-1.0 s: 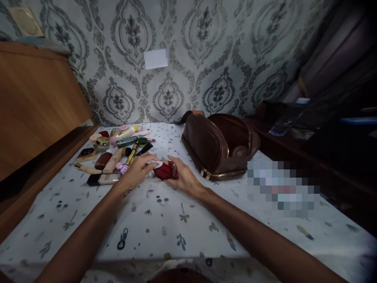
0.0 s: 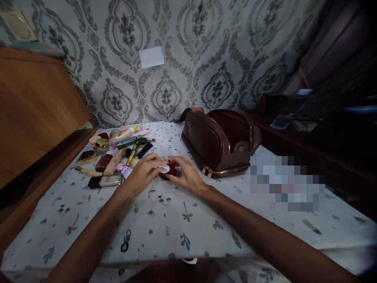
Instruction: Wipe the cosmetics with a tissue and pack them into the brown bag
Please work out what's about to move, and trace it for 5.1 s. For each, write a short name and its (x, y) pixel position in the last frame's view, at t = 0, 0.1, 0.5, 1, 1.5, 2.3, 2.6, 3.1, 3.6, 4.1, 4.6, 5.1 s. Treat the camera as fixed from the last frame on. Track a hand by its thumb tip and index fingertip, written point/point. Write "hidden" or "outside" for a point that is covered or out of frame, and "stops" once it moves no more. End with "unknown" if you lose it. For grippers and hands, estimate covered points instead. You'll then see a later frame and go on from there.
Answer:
red bottle with metallic cap: (170, 169) (169, 169) (163, 169) (161, 170) (161, 171) (161, 172) (163, 172) (164, 172) (163, 174) (162, 173) (160, 174) (161, 176)
white tissue: (164, 168) (164, 168) (153, 165) (153, 165) (159, 172) (153, 167) (157, 167) (159, 172) (157, 170) (154, 167) (147, 170) (149, 171)
left hand: (163, 167)/(170, 167) (162, 166)/(168, 166) (153, 164)/(157, 164) (151, 163)/(156, 162) (157, 170)/(164, 171) (152, 165)/(158, 164) (154, 165)/(161, 164) (157, 170)/(163, 171) (155, 168)/(161, 169) (154, 165)/(158, 165) stops
right hand: (166, 173)/(166, 159) (166, 174)/(165, 161) (162, 176)/(161, 151) (158, 175)/(155, 158) (159, 175)/(155, 156) (162, 176)/(159, 163) (160, 176)/(157, 161) (159, 179)/(158, 161) (164, 166)/(165, 170) (167, 181)/(159, 158) (163, 184)/(159, 167) (163, 171)/(160, 167)

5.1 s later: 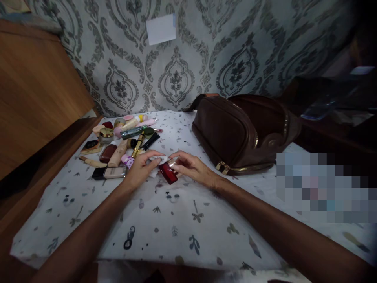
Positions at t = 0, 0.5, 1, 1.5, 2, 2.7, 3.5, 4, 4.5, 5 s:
white tissue: (156, 165) (163, 162) (166, 164) (164, 162) (167, 163) (164, 162) (169, 165) (166, 161) (170, 163) (170, 164)
left hand: (161, 158)/(165, 157) (163, 159)/(168, 159) (163, 162)/(172, 161) (162, 160)/(169, 160) (164, 162)/(172, 157) (161, 160)/(168, 160) (165, 164)/(173, 161) (162, 160)/(170, 158) (164, 163)/(172, 159) (165, 164)/(174, 161)
right hand: (172, 167)/(168, 161) (176, 178)/(169, 160) (173, 171)/(169, 159) (174, 161)/(169, 157) (173, 166)/(169, 158) (174, 164)/(168, 153) (172, 163)/(172, 159) (174, 161)/(171, 151) (173, 161)/(172, 156) (174, 154)/(177, 164)

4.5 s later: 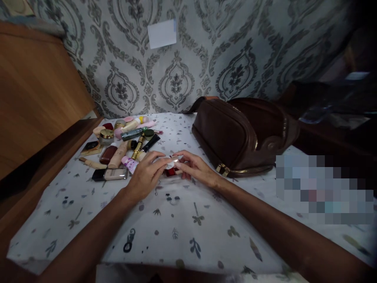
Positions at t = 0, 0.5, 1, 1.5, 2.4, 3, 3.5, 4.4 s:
red bottle with metallic cap: (171, 170) (174, 172) (172, 171) (172, 170) (175, 161) (181, 163) (188, 168) (187, 169)
white tissue: (171, 164) (171, 166) (169, 164) (171, 165) (168, 164) (167, 169) (177, 175) (175, 176)
left hand: (165, 165)/(173, 161) (165, 166)/(175, 163) (164, 163)/(173, 160) (166, 165)/(175, 161) (165, 164)/(171, 160) (166, 168)/(173, 164) (173, 173)/(180, 173) (174, 174)/(180, 176)
right hand: (173, 163)/(172, 158) (174, 156)/(178, 166) (176, 173)/(170, 157) (173, 166)/(172, 161) (179, 158)/(175, 151) (174, 176)/(173, 156) (184, 178)/(182, 160) (183, 179)/(183, 161)

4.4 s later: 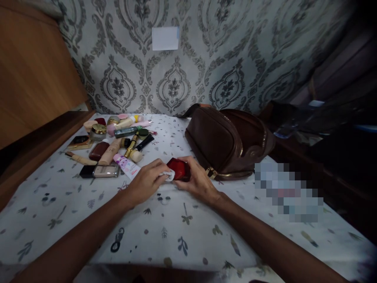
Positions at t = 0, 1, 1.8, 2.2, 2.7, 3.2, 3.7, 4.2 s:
white tissue: (168, 175) (165, 167) (167, 174) (165, 174) (164, 175) (163, 175) (165, 173) (167, 177)
left hand: (168, 173)/(173, 176) (166, 164)/(170, 163) (172, 174)/(170, 170) (170, 172)/(169, 169) (168, 173)/(167, 171) (168, 172)/(168, 170) (168, 173)/(168, 170) (173, 174)/(171, 171)

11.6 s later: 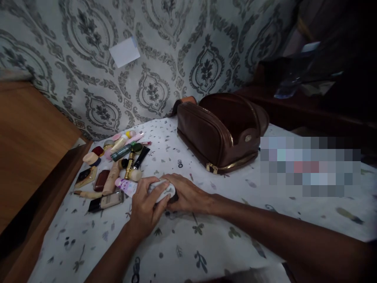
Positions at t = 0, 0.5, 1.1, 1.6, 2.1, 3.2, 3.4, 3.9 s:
white tissue: (164, 191) (148, 190) (151, 184) (156, 188) (157, 187) (147, 188) (149, 187) (151, 186)
frosted jar with gold lid: (172, 195) (165, 194) (167, 184) (168, 186) (168, 179) (166, 186) (168, 179) (170, 176)
left hand: (165, 194)/(168, 182) (152, 182)/(153, 190) (151, 182)/(155, 176) (155, 188)/(159, 182) (154, 191)/(160, 187) (147, 179)/(152, 178) (149, 180)/(151, 177) (152, 186)/(154, 179)
right hand: (165, 204)/(162, 190) (165, 205)/(158, 187) (164, 198)/(161, 176) (164, 199)/(159, 177) (165, 192)/(161, 171) (164, 199)/(157, 177) (163, 193)/(161, 171) (162, 186)/(163, 171)

